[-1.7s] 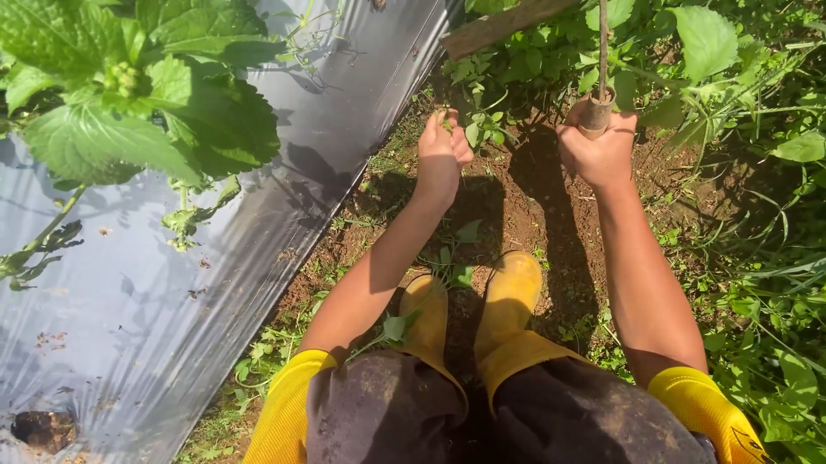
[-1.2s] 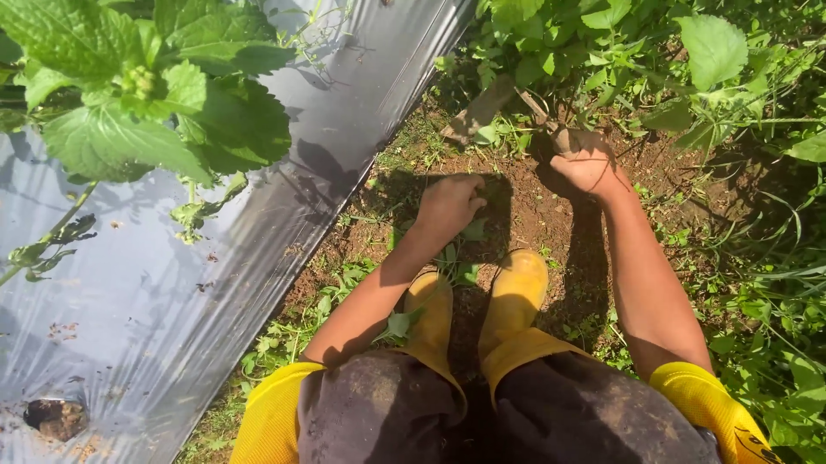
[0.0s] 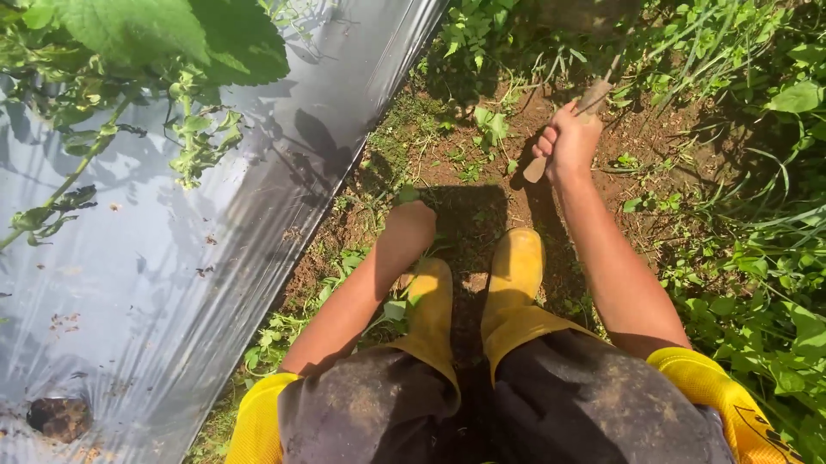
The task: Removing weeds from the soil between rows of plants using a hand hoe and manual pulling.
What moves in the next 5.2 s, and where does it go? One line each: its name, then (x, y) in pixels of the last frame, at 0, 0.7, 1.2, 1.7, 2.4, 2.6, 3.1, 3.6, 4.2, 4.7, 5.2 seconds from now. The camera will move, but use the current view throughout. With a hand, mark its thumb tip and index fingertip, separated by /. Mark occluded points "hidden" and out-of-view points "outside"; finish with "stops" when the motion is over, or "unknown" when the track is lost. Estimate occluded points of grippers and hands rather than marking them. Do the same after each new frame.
hand hoe with wooden handle: (609, 71) (509, 143) (589, 97) (546, 125) (529, 145) (555, 129) (573, 132) (584, 150) (545, 180) (658, 173) (662, 170)
small leafy weed: (489, 126) (454, 210) (431, 240) (431, 240) (431, 240) (431, 240) (431, 240) (431, 240) (404, 266) (455, 231) hidden
left hand: (420, 226)/(416, 237) (462, 165)/(465, 161) (431, 126)/(439, 108) (437, 113)/(434, 117) (419, 150)/(422, 142) (420, 142)/(424, 139) (439, 198)/(443, 195) (470, 232)/(494, 204) (365, 272)/(361, 274) (469, 164)/(460, 118) (543, 2)/outside
right hand: (551, 118)/(558, 121) (480, 195)/(491, 202) (533, 158)/(543, 158) (511, 182)/(515, 177) (496, 195)/(506, 200) (512, 178)/(519, 175) (526, 182)/(535, 180) (536, 203)/(545, 203) (520, 239)/(529, 237) (612, 222)/(621, 226) (627, 216)/(639, 221)

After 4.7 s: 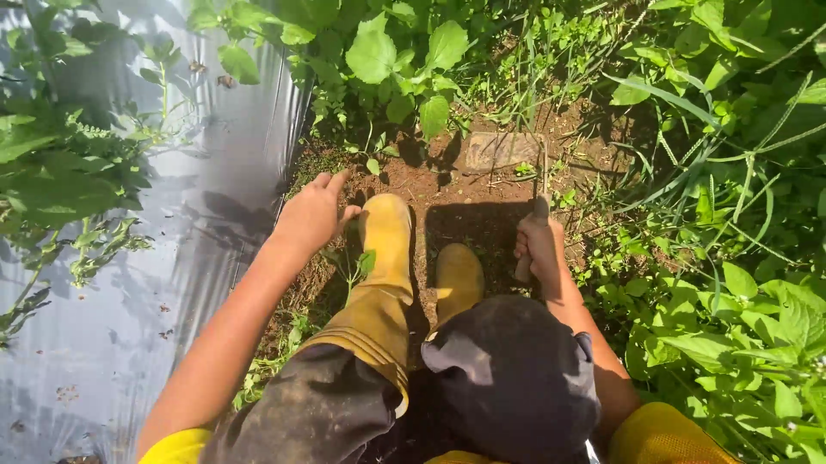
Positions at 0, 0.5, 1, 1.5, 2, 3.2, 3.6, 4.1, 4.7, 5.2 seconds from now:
hand hoe with wooden handle: (543, 178) (537, 177) (597, 87) outside (389, 3) (400, 18) (424, 17) (373, 58) (386, 54) (388, 84)
bunch of broad-leaved weeds: (407, 71) (407, 71) (484, 14) (479, 80) (463, 73) (469, 84) (465, 84) (463, 98) (467, 111) (472, 119)
left hand: (352, 210)/(340, 174) (396, 64)/(390, 39) (432, 49)/outside (444, 85)/(447, 87) (443, 83)/(443, 86) (443, 92)/(455, 90) (437, 92)/(450, 92) (442, 96)/(450, 102) (445, 111)/(457, 108) (451, 112)/(457, 112)
right hand: (517, 228)/(524, 231) (519, 223)/(526, 227) (591, 172)/(601, 179) (500, 64)/(524, 74) (434, 21)/(433, 15) (458, 20)/(463, 28) (452, 45)/(464, 47) (432, 47)/(435, 43) (429, 62)/(440, 60) (408, 82)/(411, 84)

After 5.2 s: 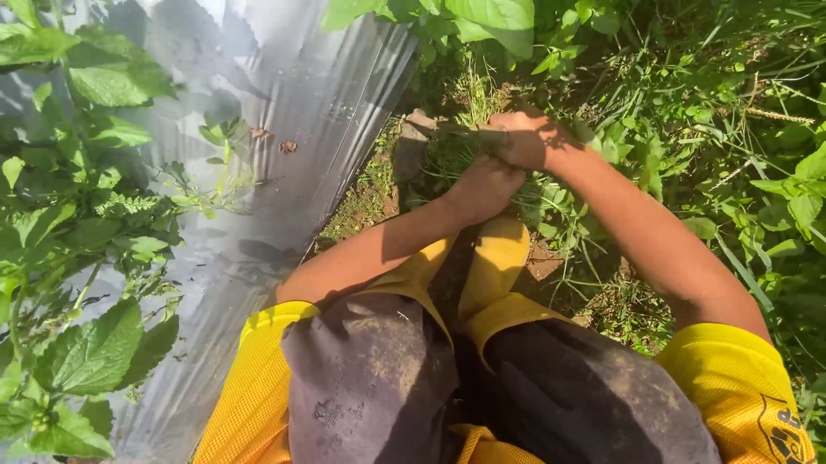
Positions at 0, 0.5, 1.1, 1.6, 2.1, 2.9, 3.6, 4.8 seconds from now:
hand hoe with wooden handle: (458, 131) (446, 115) (471, 121) (453, 91) (431, 114) (440, 109) (446, 137) (446, 136)
left hand: (515, 177)/(521, 176) (509, 181)/(509, 187) (516, 187)/(506, 190) (496, 189)/(505, 190) (504, 198)/(503, 196) stops
right hand: (481, 136)/(483, 137) (495, 132)/(505, 138) (509, 145)/(524, 147) (490, 109)/(506, 123) (480, 116)/(488, 127) (487, 116)/(503, 118) (487, 145)/(502, 148) (487, 146)/(501, 148)

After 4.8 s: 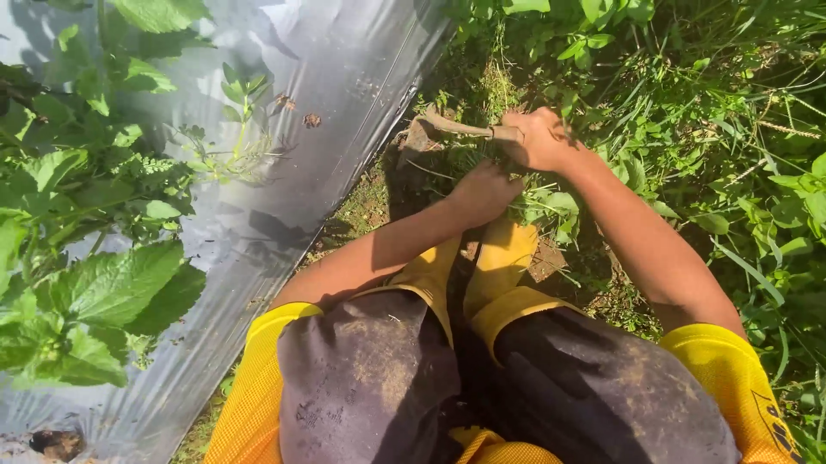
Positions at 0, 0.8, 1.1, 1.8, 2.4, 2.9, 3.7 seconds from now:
hand hoe with wooden handle: (458, 128) (562, 38) (522, 112) (630, 102) (658, 103) (571, 127) (613, 145)
bunch of broad-leaved weeds: (537, 204) (528, 202) (520, 216) (513, 225) (524, 247) (509, 227) (478, 170)
left hand: (507, 189)/(512, 190) (489, 190)/(508, 189) (493, 209)/(494, 209) (473, 225)/(478, 210) (462, 222)/(473, 221) (457, 218)/(471, 214) (418, 204)/(427, 186)
right hand: (499, 139)/(513, 141) (551, 115)/(571, 130) (522, 181)/(526, 182) (565, 162)/(574, 169) (591, 142)/(599, 147) (529, 180)/(532, 192) (564, 198)/(566, 188)

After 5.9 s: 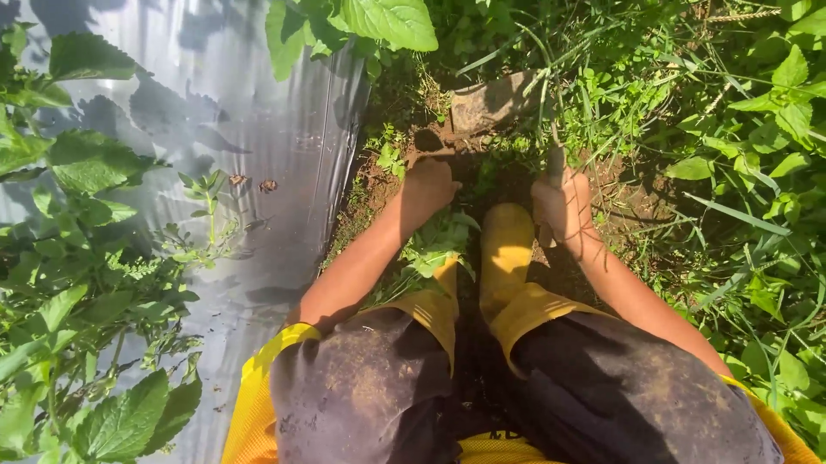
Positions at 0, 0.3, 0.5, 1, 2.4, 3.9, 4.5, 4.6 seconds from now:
hand hoe with wooden handle: (552, 126) (611, 92) (550, 166) (546, 150) (752, 100) outside (798, 0) (789, 25)
clump of grassy weeds: hidden hidden hidden hidden (570, 13) (474, 74) (453, 104) (454, 107)
left hand: (459, 189)/(439, 192) (472, 182)/(449, 184) (494, 184)/(463, 189) (492, 179)/(477, 185) (555, 46)/outside (525, 28)/(536, 43) (491, 130)/(480, 138) (491, 131)/(480, 140)
right hand: (537, 182)/(535, 179) (549, 160)/(546, 163) (525, 218)/(522, 219) (522, 194)/(528, 208) (675, 124)/(679, 139) (681, 28)/(688, 48) (697, 46)/(700, 58) (723, 45)/(719, 58)

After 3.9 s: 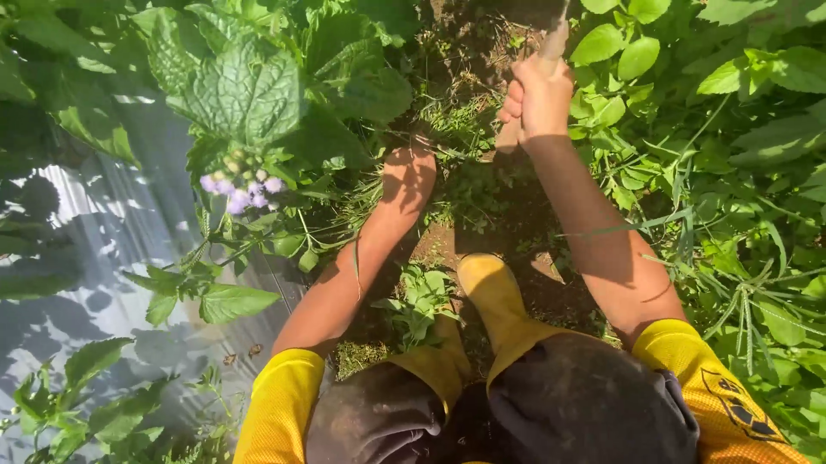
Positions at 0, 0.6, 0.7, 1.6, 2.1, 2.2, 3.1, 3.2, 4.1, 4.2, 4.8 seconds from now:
hand hoe with wooden handle: (563, 18) (576, 25) (586, 41) (495, 96) (520, 62) (545, 40) (489, 163) (484, 210) (604, 171) (623, 166) (596, 159)
clump of grassy weeds: (372, 187) (382, 198) (384, 200) (374, 213) (351, 222) (351, 222) (351, 222) (348, 241) (360, 236) stops
left hand: (395, 131)/(401, 147) (423, 203)/(418, 212) (424, 203)/(419, 213) (377, 218)/(367, 243) (432, 135)/(407, 131) (420, 136)/(401, 129) (409, 216)/(406, 229) (398, 238)/(398, 248) (446, 223)/(470, 181) (441, 221)/(458, 197) (438, 226)/(438, 226)
right hand: (511, 74)/(525, 87) (525, 88)/(532, 95) (547, 75)/(550, 87) (481, 154)/(479, 153) (490, 123)/(500, 124) (504, 101)/(514, 102) (485, 214)/(485, 219) (488, 255)/(490, 259) (553, 213)/(560, 227) (563, 201)/(570, 218) (532, 204)/(539, 220)

